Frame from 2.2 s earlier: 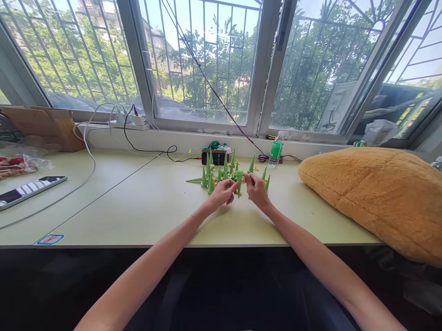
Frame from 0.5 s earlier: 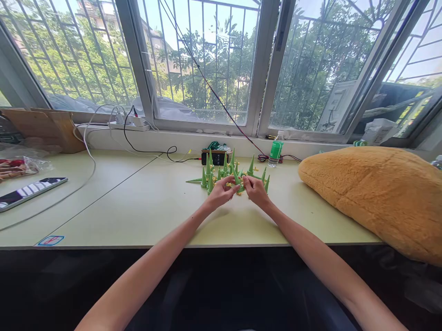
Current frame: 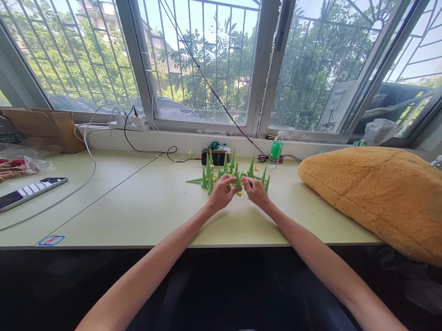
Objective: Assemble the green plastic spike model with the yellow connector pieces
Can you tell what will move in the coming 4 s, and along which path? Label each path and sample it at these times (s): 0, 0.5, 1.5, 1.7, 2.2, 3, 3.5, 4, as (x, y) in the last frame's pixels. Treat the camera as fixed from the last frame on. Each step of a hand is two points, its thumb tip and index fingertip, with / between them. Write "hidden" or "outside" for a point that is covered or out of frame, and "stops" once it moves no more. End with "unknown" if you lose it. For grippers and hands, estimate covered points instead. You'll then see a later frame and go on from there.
left hand: (240, 187)/(240, 183) (237, 179)/(235, 188) (242, 187)/(238, 186) (241, 186)/(235, 184) (235, 175)/(239, 191) (241, 188)/(240, 180) (235, 177)/(233, 184) (239, 179)/(238, 192)

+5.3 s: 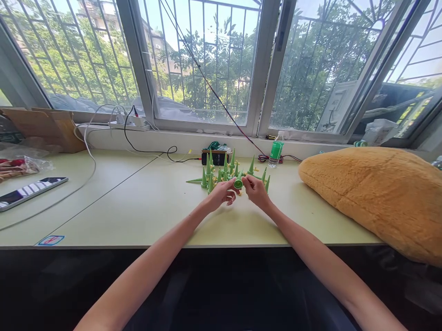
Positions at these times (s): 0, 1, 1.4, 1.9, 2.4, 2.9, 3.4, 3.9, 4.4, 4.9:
green plastic spike: (238, 184) (237, 179) (238, 185) (239, 190) (238, 188) (236, 192) (236, 193) (235, 193) (233, 190) (231, 200)
left hand: (237, 178)/(239, 189) (235, 177)/(236, 193) (239, 180)/(239, 192) (242, 185)/(237, 190) (242, 186)/(236, 189) (241, 183)/(237, 180) (241, 185)/(240, 178) (241, 184)/(241, 180) (238, 185)/(236, 178) (233, 194)/(233, 190)
right hand: (242, 178)/(247, 188) (243, 176)/(247, 187) (242, 178)/(246, 189) (243, 177)/(247, 189) (242, 177)/(246, 189) (238, 180)/(245, 191) (236, 182)/(242, 194) (237, 181)/(241, 194) (244, 175)/(243, 190) (241, 186)/(238, 186)

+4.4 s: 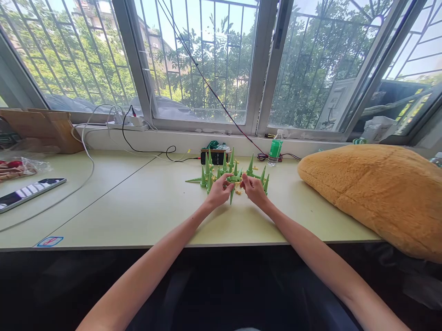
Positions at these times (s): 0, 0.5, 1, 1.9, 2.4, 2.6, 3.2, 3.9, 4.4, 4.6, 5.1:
green plastic spike: (232, 189) (231, 199) (231, 203) (231, 203) (231, 203) (231, 203) (231, 203) (231, 203) (231, 203) (231, 203) (231, 197)
left hand: (237, 184)/(236, 177) (232, 193)/(233, 189) (234, 191)/(235, 187) (235, 189)/(237, 191) (235, 188)/(237, 191) (235, 188)/(236, 189) (233, 184)/(235, 185) (234, 184)/(236, 185) (234, 185)/(236, 186) (234, 186)/(235, 185) (237, 195)/(234, 188)
right hand: (243, 174)/(243, 189) (240, 185)/(238, 185) (239, 191)/(233, 191) (242, 191)/(239, 191) (243, 184)/(240, 185) (242, 181)/(240, 182) (237, 181)/(236, 182) (237, 181)/(237, 185) (238, 181)/(238, 186) (239, 180)/(239, 185) (240, 178)/(240, 183)

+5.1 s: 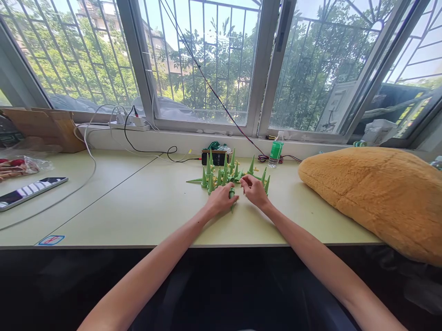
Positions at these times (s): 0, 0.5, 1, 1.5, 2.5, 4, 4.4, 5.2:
green plastic spike: (231, 198) (233, 190) (232, 185) stops
left hand: (237, 196)/(235, 189) (239, 192)/(237, 183) (234, 184)/(233, 175) stops

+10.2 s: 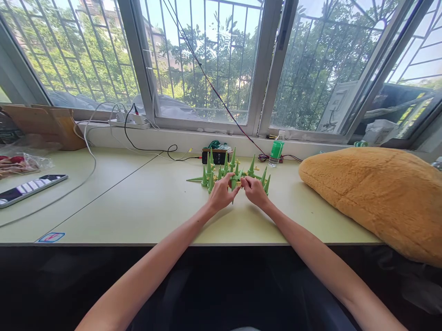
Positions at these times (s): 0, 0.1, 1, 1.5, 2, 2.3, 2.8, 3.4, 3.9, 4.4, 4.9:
green plastic spike: (267, 185) (267, 185) (267, 185) (267, 185) (267, 185) (267, 185) (267, 185) (267, 185) (267, 185) (267, 185) (242, 181)
left hand: (240, 187)/(236, 176) (239, 187)/(237, 176) (240, 188)/(237, 176) (235, 182)/(239, 175) (237, 185)/(235, 189) (236, 187)/(234, 191) (233, 189)/(233, 190) (240, 196)/(237, 200) (237, 195)/(239, 194) (238, 197)/(244, 193) (238, 193)/(239, 184)
right hand: (241, 178)/(245, 188) (241, 178)/(245, 189) (242, 178)/(247, 190) (244, 175)/(248, 190) (247, 175)/(246, 186) (248, 182)/(247, 185) (245, 187)/(244, 186) (249, 174)/(248, 176) (264, 178)/(270, 181) (269, 177)/(272, 183) (243, 174)/(251, 180)

